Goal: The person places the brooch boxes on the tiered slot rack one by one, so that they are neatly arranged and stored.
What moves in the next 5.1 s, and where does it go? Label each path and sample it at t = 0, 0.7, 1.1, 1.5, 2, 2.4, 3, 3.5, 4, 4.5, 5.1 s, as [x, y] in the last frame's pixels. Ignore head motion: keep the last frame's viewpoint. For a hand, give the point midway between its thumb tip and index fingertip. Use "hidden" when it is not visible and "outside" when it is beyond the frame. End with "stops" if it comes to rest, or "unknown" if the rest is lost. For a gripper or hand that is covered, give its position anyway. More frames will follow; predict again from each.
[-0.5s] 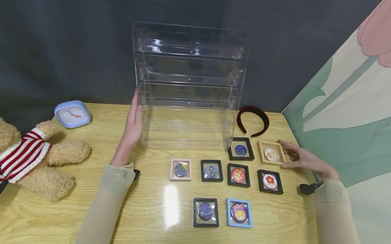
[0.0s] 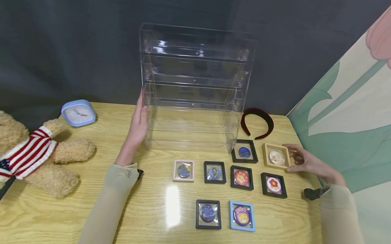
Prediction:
yellow brooch box with cream badge: [277, 157] [279, 153] [279, 153] [279, 150] [281, 144] [281, 141] [274, 134] [268, 129] [263, 125] [258, 119] [252, 113]
right hand: [290, 157] [292, 154] [292, 150] [294, 147] [298, 141] [299, 138] [294, 131] [288, 126] [284, 120] [279, 113] [273, 106]

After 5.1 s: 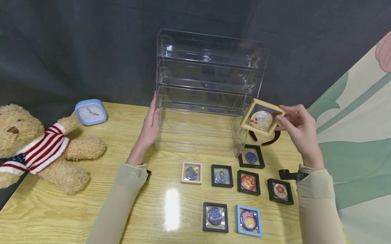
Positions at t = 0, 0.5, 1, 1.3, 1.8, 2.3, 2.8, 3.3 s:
yellow brooch box with cream badge: [262, 118] [255, 107] [246, 102] [246, 102] [243, 102] [239, 100] [231, 92] [223, 82]
right hand: [283, 112] [276, 101] [267, 95] [267, 95] [263, 95] [259, 94] [251, 86] [242, 76]

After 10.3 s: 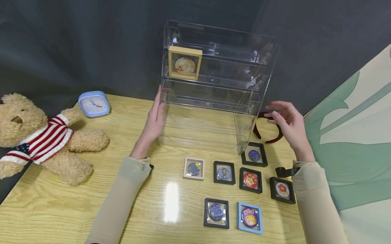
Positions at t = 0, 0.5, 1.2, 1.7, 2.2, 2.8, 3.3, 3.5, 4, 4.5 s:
black brooch box with dark blue badge: [254, 155] [254, 155] [254, 155] [255, 154] [255, 154] [256, 151] [257, 151] [257, 151] [260, 149] [264, 144]
right hand: [276, 108] [274, 123] [269, 139] [265, 147] [265, 152] [266, 150] [269, 146] [270, 145] [275, 142] [280, 139]

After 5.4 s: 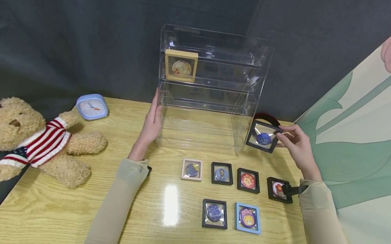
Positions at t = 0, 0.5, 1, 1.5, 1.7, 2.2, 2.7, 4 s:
black brooch box with dark blue badge: [264, 137] [267, 134] [268, 132] [270, 128] [268, 126] [268, 121] [269, 102] [245, 66]
right hand: [283, 132] [288, 129] [290, 127] [293, 122] [292, 120] [292, 114] [294, 97] [269, 60]

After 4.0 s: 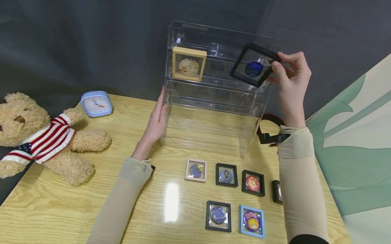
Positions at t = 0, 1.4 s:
black brooch box with dark blue badge: [255, 66] [227, 69]
right hand: [281, 60] [245, 60]

